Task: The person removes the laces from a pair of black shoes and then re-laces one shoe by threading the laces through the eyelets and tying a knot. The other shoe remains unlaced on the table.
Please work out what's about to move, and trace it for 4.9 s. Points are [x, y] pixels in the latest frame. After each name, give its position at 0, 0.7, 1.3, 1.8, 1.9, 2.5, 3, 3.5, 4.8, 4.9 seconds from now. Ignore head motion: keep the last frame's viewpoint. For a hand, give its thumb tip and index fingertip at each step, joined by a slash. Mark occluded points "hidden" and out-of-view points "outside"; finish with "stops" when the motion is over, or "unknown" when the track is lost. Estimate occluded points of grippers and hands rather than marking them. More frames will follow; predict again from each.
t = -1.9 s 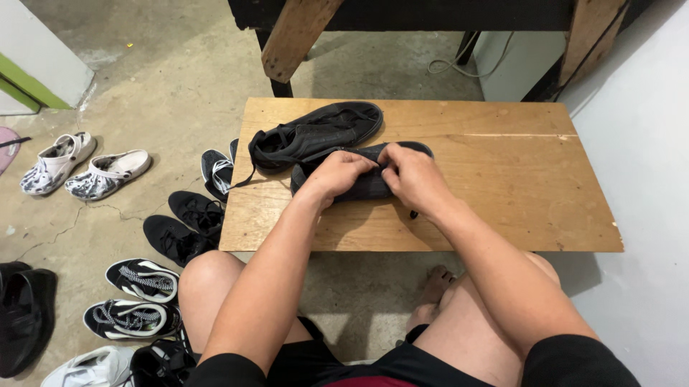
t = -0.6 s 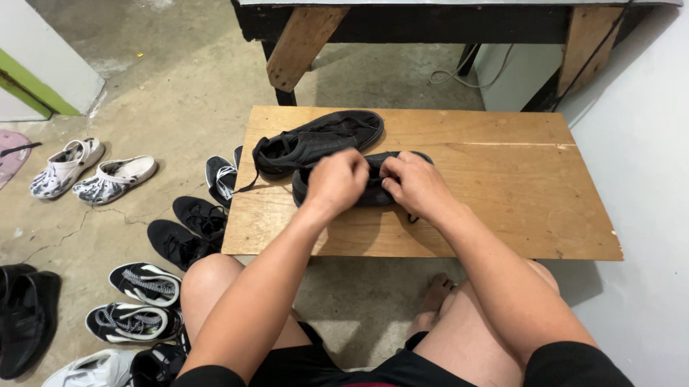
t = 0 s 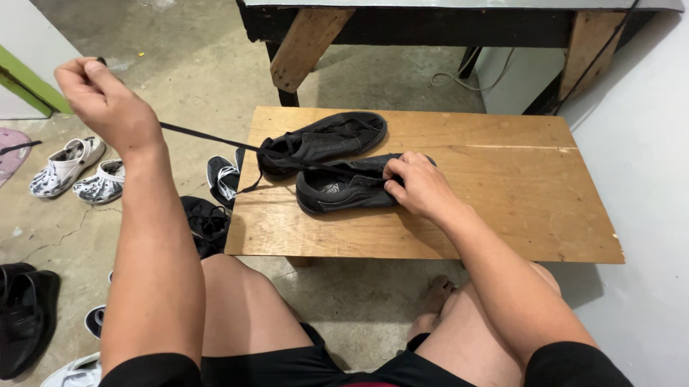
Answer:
black shoelace: [231, 143] [310, 188] [230, 141] [367, 146] [397, 160] [417, 187] [384, 168] [379, 165] [347, 167] [340, 154]
left hand: [94, 64]/[108, 68] [229, 76]/[235, 82] [69, 58]/[79, 67] [357, 126]/[355, 116] [382, 119]/[381, 108] [346, 175]/[348, 174] [367, 159]/[370, 166] [370, 164]/[376, 167] [304, 169]/[311, 172] [275, 135]/[281, 141]
right hand: [388, 186]/[390, 177] [330, 192]/[329, 194] [336, 162]/[334, 166] [370, 138]/[349, 120] [390, 124]/[371, 119] [412, 145]/[404, 142] [391, 162]/[390, 157] [384, 163]/[386, 160] [393, 160]/[390, 146] [391, 161]/[389, 147]

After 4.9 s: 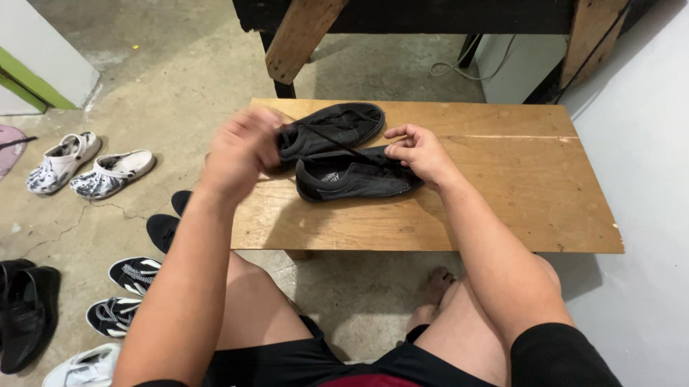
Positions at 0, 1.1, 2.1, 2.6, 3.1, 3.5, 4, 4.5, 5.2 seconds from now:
black shoelace: [337, 143] [366, 172] [390, 150] [389, 122] [397, 154] [400, 169] [431, 186] [431, 190] [389, 172]
left hand: [271, 124]/[277, 130] [344, 163]/[339, 169] [392, 140]/[378, 153] [333, 100]/[345, 98] [363, 148]/[364, 140] [382, 160]/[385, 153] [368, 164]/[352, 155] [371, 182]/[360, 170] [370, 175]/[379, 171]
right hand: [390, 150]/[387, 137] [367, 187]/[365, 178] [395, 143]/[385, 138] [430, 124]/[431, 137] [414, 145]/[410, 149] [397, 160]/[388, 142] [416, 139]/[410, 139] [416, 157]/[416, 160] [388, 167]/[393, 167]

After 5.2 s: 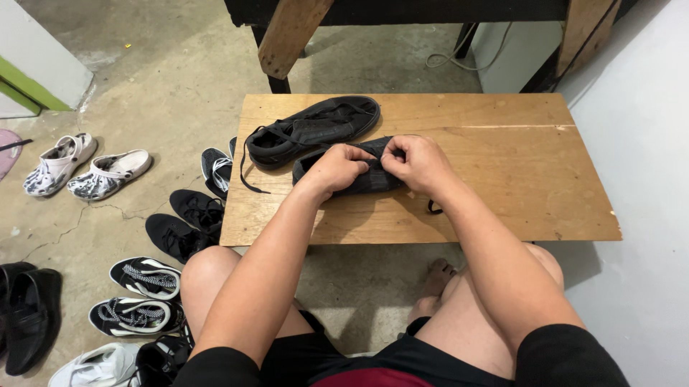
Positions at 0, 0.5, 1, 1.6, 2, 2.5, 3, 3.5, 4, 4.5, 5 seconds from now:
black shoelace: [385, 163] [379, 161] [377, 163] [375, 158] [376, 159] [374, 157] [367, 154] [326, 148] [283, 93] [366, 165] [381, 190]
left hand: [367, 168]/[376, 163] [366, 165]/[376, 162] [370, 164]/[375, 167] [363, 153]/[375, 157] [363, 155]/[374, 155] [370, 157]/[365, 165] [345, 125]/[351, 137] [278, 141]/[274, 138] [193, 29]/[198, 38] [344, 173]/[348, 170] [416, 112]/[388, 74]
right hand: [384, 159]/[390, 158] [381, 165]/[387, 161] [379, 171]/[384, 162] [376, 169]/[380, 156] [375, 170]/[382, 158] [377, 171]/[381, 160] [377, 171]/[380, 158] [377, 170]/[381, 159] [380, 168]/[378, 147] [380, 145]/[381, 144] [402, 122]/[393, 110]

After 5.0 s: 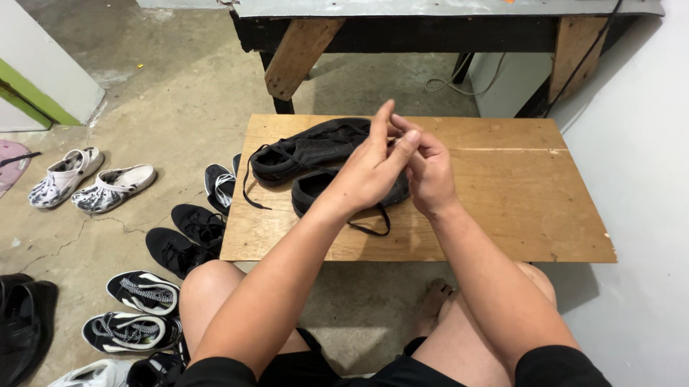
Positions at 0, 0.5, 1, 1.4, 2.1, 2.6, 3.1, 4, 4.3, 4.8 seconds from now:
black shoelace: [380, 210] [381, 204] [382, 198] [379, 202] [378, 203] [378, 198] [365, 178] [297, 141] [336, 172] [354, 180]
left hand: [414, 136]/[388, 101] [396, 142]/[386, 124] [345, 172]/[347, 167] [360, 165]/[361, 172] [359, 165]/[364, 172] [361, 169]/[360, 170] [332, 138]/[336, 142] [244, 122]/[247, 130] [306, 172]/[305, 156] [326, 183]/[335, 177]
right hand: [401, 144]/[392, 133] [428, 125]/[421, 129] [397, 146]/[391, 143] [381, 160]/[379, 155] [372, 162]/[371, 159] [369, 162]/[368, 157] [375, 163]/[372, 149] [366, 164]/[362, 161] [379, 157]/[376, 154] [371, 189]/[364, 179]

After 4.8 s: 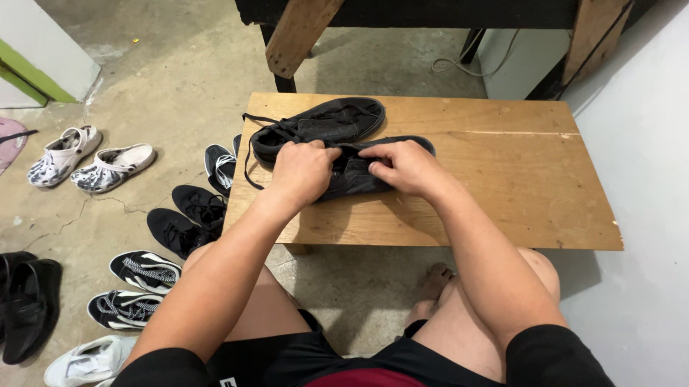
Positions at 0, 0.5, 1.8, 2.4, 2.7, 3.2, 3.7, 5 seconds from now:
black shoelace: [355, 160] [361, 172] [378, 140] [378, 141] [374, 150] [391, 150] [376, 159] [369, 165]
left hand: [326, 163]/[336, 157] [327, 160]/[328, 163] [362, 133]/[365, 126] [362, 144]/[369, 134] [369, 155]/[363, 144] [368, 179]/[366, 169] [363, 166]/[368, 167] [364, 163]/[368, 167]
right hand: [374, 170]/[366, 159] [384, 178]/[370, 175] [393, 139]/[385, 139] [387, 143]/[379, 126] [383, 145]/[379, 146] [405, 136]/[404, 139] [386, 159]/[389, 158] [369, 175]/[377, 167]

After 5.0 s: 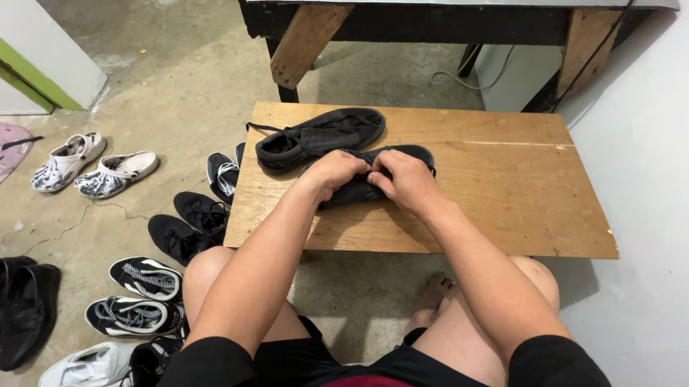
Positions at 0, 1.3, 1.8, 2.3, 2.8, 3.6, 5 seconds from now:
black shoelace: [371, 170] [346, 159] [331, 123] [354, 158] [403, 141] [441, 137] [355, 150]
left hand: [366, 167]/[370, 172] [332, 176]/[333, 169] [281, 65]/[297, 79] [342, 123]/[322, 125] [431, 127]/[396, 86] [338, 159]/[339, 158] [354, 154]/[352, 156]
right hand: [371, 179]/[379, 171] [374, 177]/[381, 170] [376, 177]/[378, 165] [376, 167]/[379, 153] [391, 140]/[392, 131] [496, 92]/[500, 80] [363, 149]/[363, 147]

